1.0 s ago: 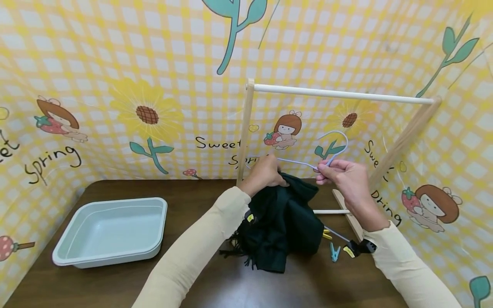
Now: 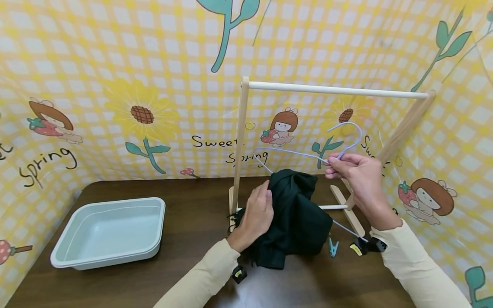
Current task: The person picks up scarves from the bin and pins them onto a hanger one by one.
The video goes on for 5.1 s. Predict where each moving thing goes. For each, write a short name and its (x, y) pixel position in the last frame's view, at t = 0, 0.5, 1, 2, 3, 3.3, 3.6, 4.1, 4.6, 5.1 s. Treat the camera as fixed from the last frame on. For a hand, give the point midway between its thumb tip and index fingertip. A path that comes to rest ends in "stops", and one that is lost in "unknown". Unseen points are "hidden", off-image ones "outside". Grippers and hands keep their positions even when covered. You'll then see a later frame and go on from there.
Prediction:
dark green fringed scarf: (291, 218) (295, 217) (291, 220) (281, 224) (272, 212) (272, 210) (268, 213) (270, 213) (277, 210) (281, 215)
lavender wire hanger: (324, 167) (327, 165) (328, 168) (331, 175) (328, 169) (329, 167) (326, 170) (320, 171) stops
left hand: (263, 184) (273, 190) (273, 196) (246, 174) (302, 201) (312, 211) (302, 207) (302, 199) (310, 183) (316, 190)
right hand: (318, 158) (321, 156) (324, 158) (327, 166) (323, 158) (325, 156) (320, 159) (315, 161) stops

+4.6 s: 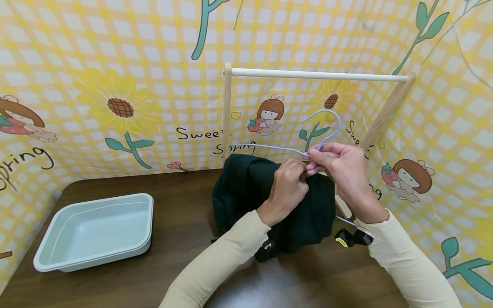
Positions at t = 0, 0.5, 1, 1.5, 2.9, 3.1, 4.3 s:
dark green fringed scarf: (266, 199) (271, 204) (267, 210) (266, 211) (270, 208) (272, 206) (301, 216)
lavender wire hanger: (305, 160) (306, 162) (308, 163) (304, 166) (309, 162) (316, 155) (328, 152)
left hand: (298, 171) (304, 178) (312, 209) (308, 212) (313, 204) (312, 207) (268, 180)
right hand: (300, 151) (301, 152) (302, 152) (298, 155) (305, 151) (312, 147) (323, 141)

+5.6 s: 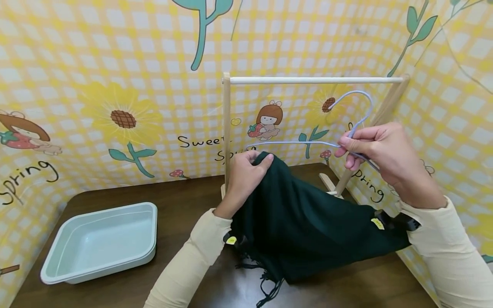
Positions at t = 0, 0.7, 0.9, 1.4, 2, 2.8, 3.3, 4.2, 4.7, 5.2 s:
dark green fringed scarf: (304, 224) (305, 227) (307, 231) (296, 231) (299, 233) (291, 239) (291, 237) (275, 239) (284, 196) (290, 215)
lavender wire hanger: (335, 153) (334, 153) (326, 155) (320, 156) (303, 166) (311, 160) (301, 160) (294, 163) (317, 135) (323, 152)
left hand: (262, 158) (274, 171) (298, 184) (327, 213) (314, 186) (330, 224) (322, 205) (309, 207) (321, 226) (333, 225)
right hand: (328, 143) (325, 142) (318, 145) (309, 147) (295, 159) (304, 152) (293, 150) (288, 152) (310, 125) (315, 142)

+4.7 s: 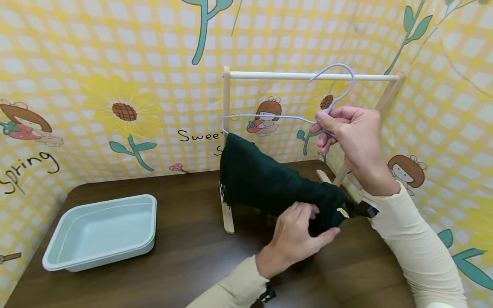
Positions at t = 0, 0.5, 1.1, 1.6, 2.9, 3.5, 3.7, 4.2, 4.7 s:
dark green fringed scarf: (281, 190) (286, 208) (290, 209) (291, 212) (321, 213) (327, 204) (324, 206) (337, 204) (345, 189)
lavender wire hanger: (313, 130) (319, 146) (320, 154) (318, 154) (359, 145) (369, 135) (373, 139) (381, 133) (389, 116)
left hand: (316, 219) (327, 218) (334, 221) (334, 225) (248, 177) (254, 189) (248, 185) (242, 194) (255, 213)
right hand: (307, 120) (311, 136) (312, 144) (312, 144) (354, 135) (367, 124) (370, 127) (378, 120) (387, 102)

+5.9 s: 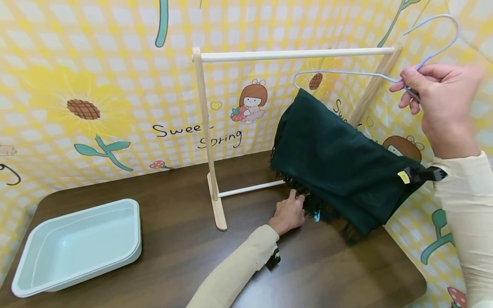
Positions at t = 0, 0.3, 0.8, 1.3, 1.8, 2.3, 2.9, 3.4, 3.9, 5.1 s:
dark green fringed scarf: (341, 164) (344, 168) (348, 178) (352, 187) (352, 192) (353, 192) (353, 191) (351, 193) (347, 197) (346, 203)
lavender wire hanger: (394, 89) (390, 92) (389, 102) (384, 109) (374, 115) (375, 118) (378, 116) (371, 120) (367, 122) (356, 129)
yellow clothespin: hidden hidden (301, 215) (301, 215) (303, 216) (300, 212) (294, 164) (291, 146) (293, 132) (289, 145)
left hand: (296, 204) (292, 208) (287, 211) (289, 216) (290, 217) (289, 212) (285, 164) (283, 144) (285, 129) (283, 136)
right hand: (388, 74) (386, 78) (382, 88) (376, 95) (366, 104) (367, 106) (370, 104) (362, 106) (356, 110) (347, 114)

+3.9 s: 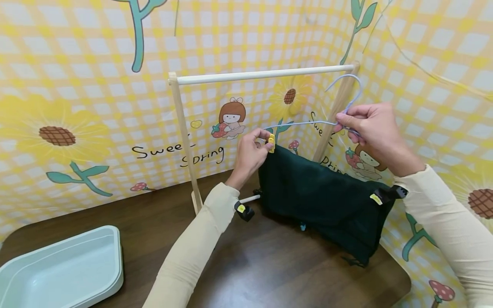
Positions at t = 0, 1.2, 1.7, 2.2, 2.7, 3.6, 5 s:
dark green fringed scarf: (324, 201) (323, 207) (322, 206) (320, 200) (326, 190) (329, 181) (327, 194)
lavender wire hanger: (334, 131) (326, 137) (325, 137) (336, 130) (349, 116) (351, 110) (343, 127)
yellow clothespin: (271, 143) (269, 156) (268, 150) (275, 140) (286, 124) (290, 118) (286, 133)
left hand: (264, 141) (263, 148) (260, 145) (245, 162) (262, 204) (289, 224) (286, 238)
right hand: (324, 120) (316, 125) (317, 126) (327, 117) (341, 104) (343, 95) (335, 112)

